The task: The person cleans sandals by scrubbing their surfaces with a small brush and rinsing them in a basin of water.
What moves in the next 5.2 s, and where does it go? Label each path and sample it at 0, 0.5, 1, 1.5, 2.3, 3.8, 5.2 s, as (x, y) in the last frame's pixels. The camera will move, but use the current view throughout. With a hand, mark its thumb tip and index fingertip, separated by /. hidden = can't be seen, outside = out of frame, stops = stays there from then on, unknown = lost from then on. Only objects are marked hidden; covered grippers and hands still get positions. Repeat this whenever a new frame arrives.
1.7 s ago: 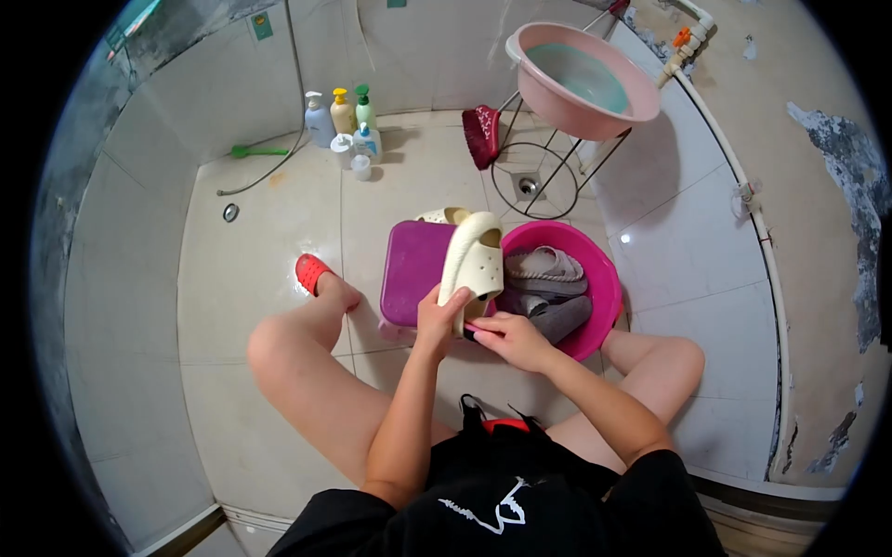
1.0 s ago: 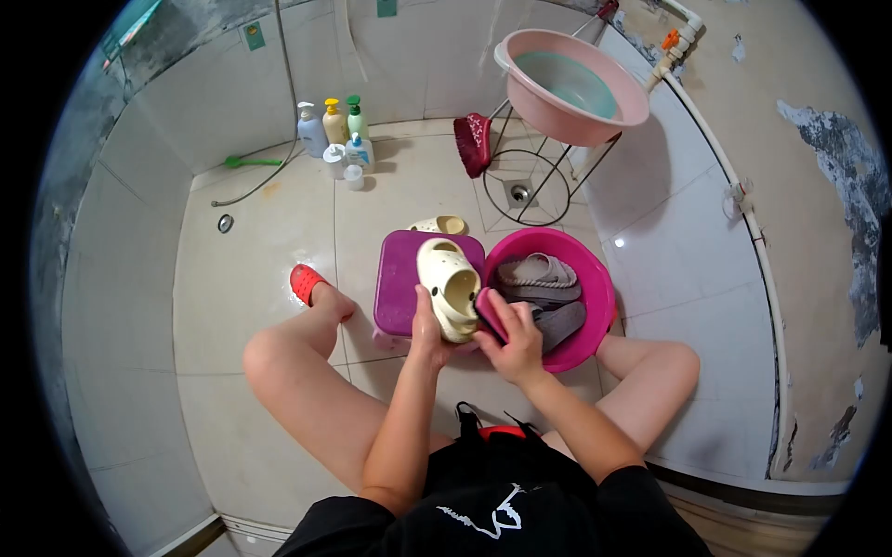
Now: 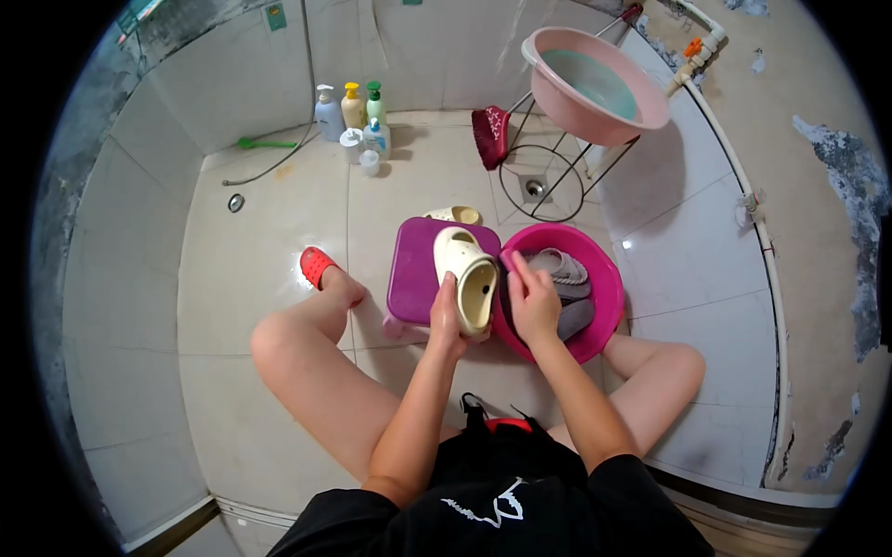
cream perforated sandal: (466, 277) (443, 275) (466, 269) (465, 265) (458, 264) (485, 276) (539, 312)
pink scrub brush with black bristles: (509, 270) (458, 314) (485, 293) (477, 278) hidden (521, 326) (605, 266)
left hand: (447, 275)/(470, 279) (424, 276)/(442, 273) (447, 270)/(467, 273) (439, 270)/(463, 265) (442, 274)/(462, 269) (465, 277)/(482, 279) (536, 335)/(535, 294)
right hand: (509, 279)/(510, 257) (463, 319)/(456, 304) (492, 309)/(489, 291) (485, 284)/(480, 269) (464, 274)/(468, 263) (522, 329)/(513, 314) (610, 276)/(612, 268)

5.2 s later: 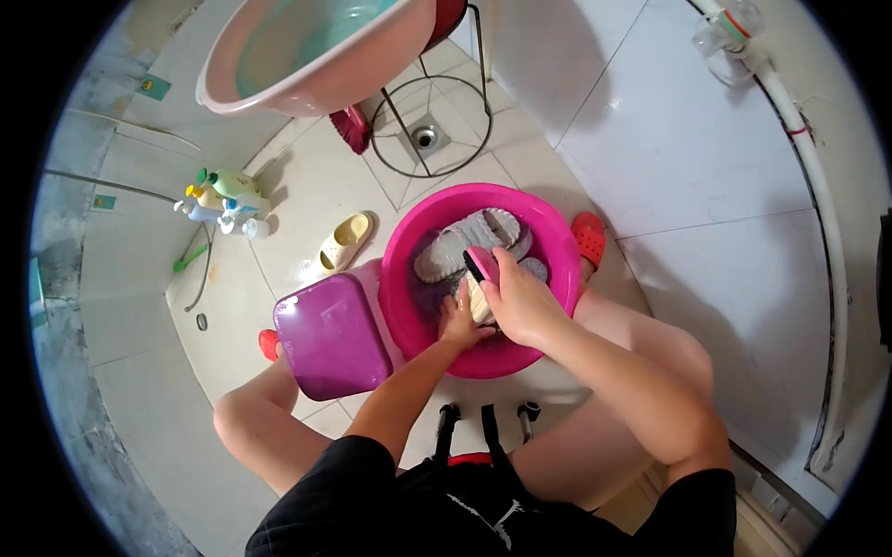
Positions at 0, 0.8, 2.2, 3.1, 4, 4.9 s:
cream perforated sandal: (477, 298) (465, 300) (379, 307) (376, 307) (364, 303) (316, 409)
pink scrub brush with black bristles: (481, 266) (499, 300) hidden hidden (462, 287) (317, 351)
left hand: (485, 325)/(462, 280) (463, 306)/(462, 274) (398, 337)/(358, 301) (398, 333)/(348, 294) (379, 320)/(337, 285) (339, 436)/(287, 384)
right hand: (487, 286)/(503, 254) (517, 324)/(522, 302) (442, 296)/(452, 290) (442, 304)/(451, 301) (450, 304)/(468, 296) (307, 349)/(299, 326)

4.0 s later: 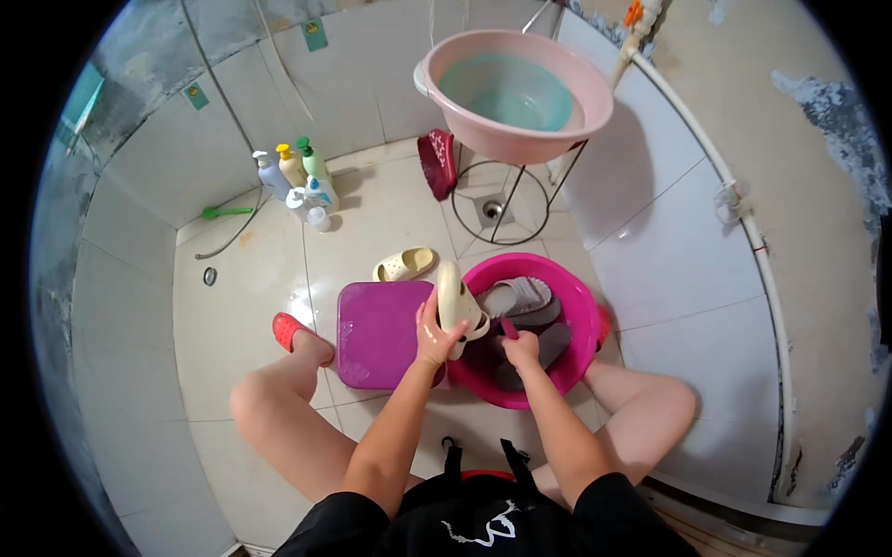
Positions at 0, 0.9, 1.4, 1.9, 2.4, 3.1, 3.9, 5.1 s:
cream perforated sandal: (459, 306) (420, 365) (390, 354) (375, 368) (387, 367) (379, 356) (380, 354) (392, 359)
pink scrub brush with black bristles: (509, 330) (442, 318) (376, 382) (374, 360) (405, 332) (392, 361) (416, 361) (417, 339)
left hand: (468, 323)/(437, 286) (426, 401)/(393, 340) (402, 374)/(378, 342) (391, 380)/(368, 356) (385, 384)/(363, 357) (374, 374)/(356, 358) (362, 378)/(354, 367) (381, 383)/(363, 360)
right hand: (497, 340)/(509, 340) (438, 313)/(436, 293) (384, 399)/(372, 377) (381, 368)/(372, 349) (404, 335)/(402, 320) (392, 380)/(388, 362) (418, 380)/(414, 361) (423, 349)/(421, 336)

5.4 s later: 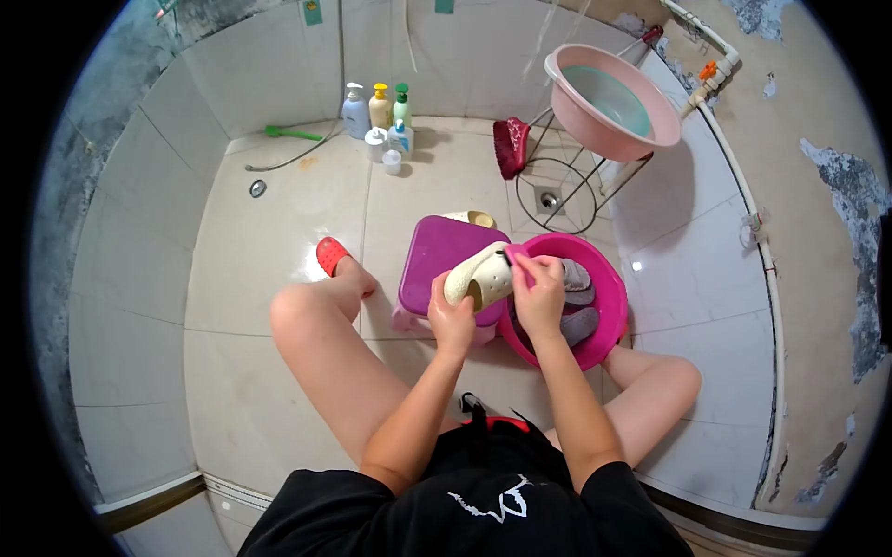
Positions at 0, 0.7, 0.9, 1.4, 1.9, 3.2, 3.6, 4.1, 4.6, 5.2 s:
cream perforated sandal: (479, 277) (473, 274) (465, 274) stops
pink scrub brush with black bristles: (514, 258) (523, 290) (522, 292) (523, 294) (516, 299) (536, 299) (545, 300) (539, 302) (530, 314) (600, 284)
left hand: (464, 298)/(452, 273) (457, 289)/(441, 276) (452, 286)/(440, 281) (443, 289)/(411, 293) (515, 299)/(510, 288) (460, 270)/(459, 279) (486, 284)/(482, 289) (496, 288)/(494, 291) (505, 287)/(506, 282) (537, 284)/(540, 288)
right hand: (518, 268)/(520, 257) (532, 290)/(528, 281) (540, 288)/(527, 284) (541, 291)/(525, 289) (531, 294)/(523, 287) (553, 294)/(541, 295) (563, 294)/(547, 293) (558, 297)/(538, 294) (541, 306)/(529, 305) (613, 281)/(598, 276)

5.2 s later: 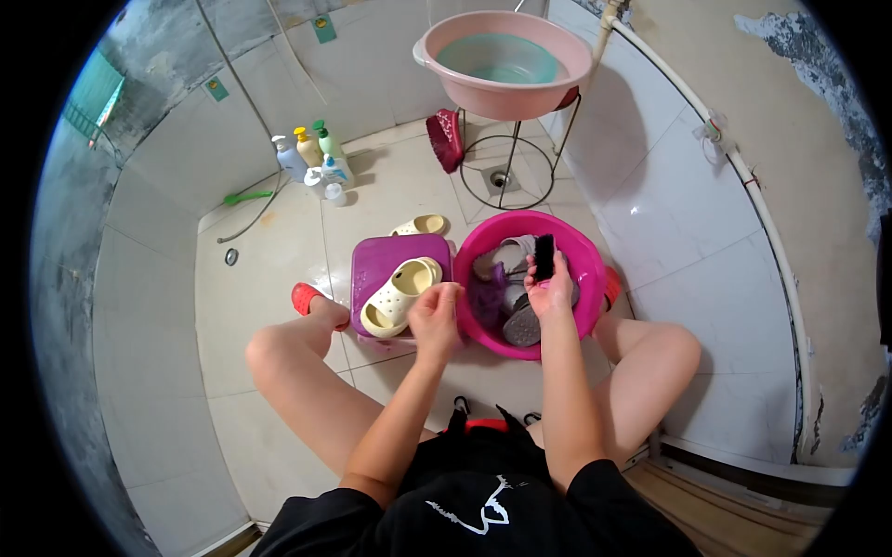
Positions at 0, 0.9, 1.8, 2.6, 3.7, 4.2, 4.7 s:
cream perforated sandal: (400, 297) (400, 297) (407, 291) (519, 303) (511, 311) (517, 298) (510, 310)
pink scrub brush with black bristles: (545, 258) (525, 297) (524, 285) (554, 290) (559, 272) stops
left hand: (450, 285)/(458, 287) (499, 316)/(492, 320) (423, 315)/(385, 272) (545, 321)/(524, 282) (527, 320)/(507, 286) (543, 304)/(520, 271) (536, 318)/(511, 284)
right hand: (558, 251)/(541, 250) (519, 296)/(526, 304) (520, 287)/(531, 294) (550, 294)/(560, 298) (555, 272)/(561, 280) stops

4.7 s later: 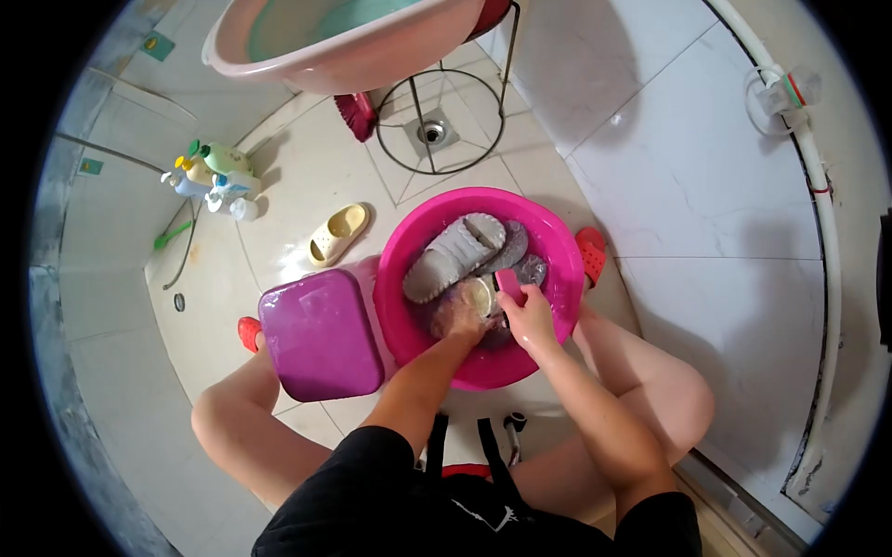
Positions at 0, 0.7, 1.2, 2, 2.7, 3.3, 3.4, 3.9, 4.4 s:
cream perforated sandal: (470, 301) (410, 267) (339, 215) (350, 234) stops
pink scrub brush with black bristles: (509, 285) (498, 291) (476, 282) (538, 247) (447, 286) (398, 305) (388, 308) (330, 330) (316, 314)
light gray slide sandal: (454, 255) (454, 255) (454, 255) (479, 216) (332, 362) (333, 344) (336, 342) (330, 351) (324, 356)
left hand: (497, 323)/(460, 282) (353, 279)/(402, 266) (346, 240)/(318, 215) (453, 231)/(457, 231) (325, 353)/(329, 359) (318, 330)/(330, 331) (320, 330)/(332, 326) (305, 339)/(319, 315) (297, 348)/(323, 315)
right hand: (500, 293)/(513, 295) (496, 276)/(489, 283) (471, 278)/(474, 285) (537, 242)/(527, 260) (432, 288)/(449, 282) (423, 300)/(430, 296) (419, 303)/(427, 302) (334, 346)/(324, 326) (324, 328)/(308, 304)

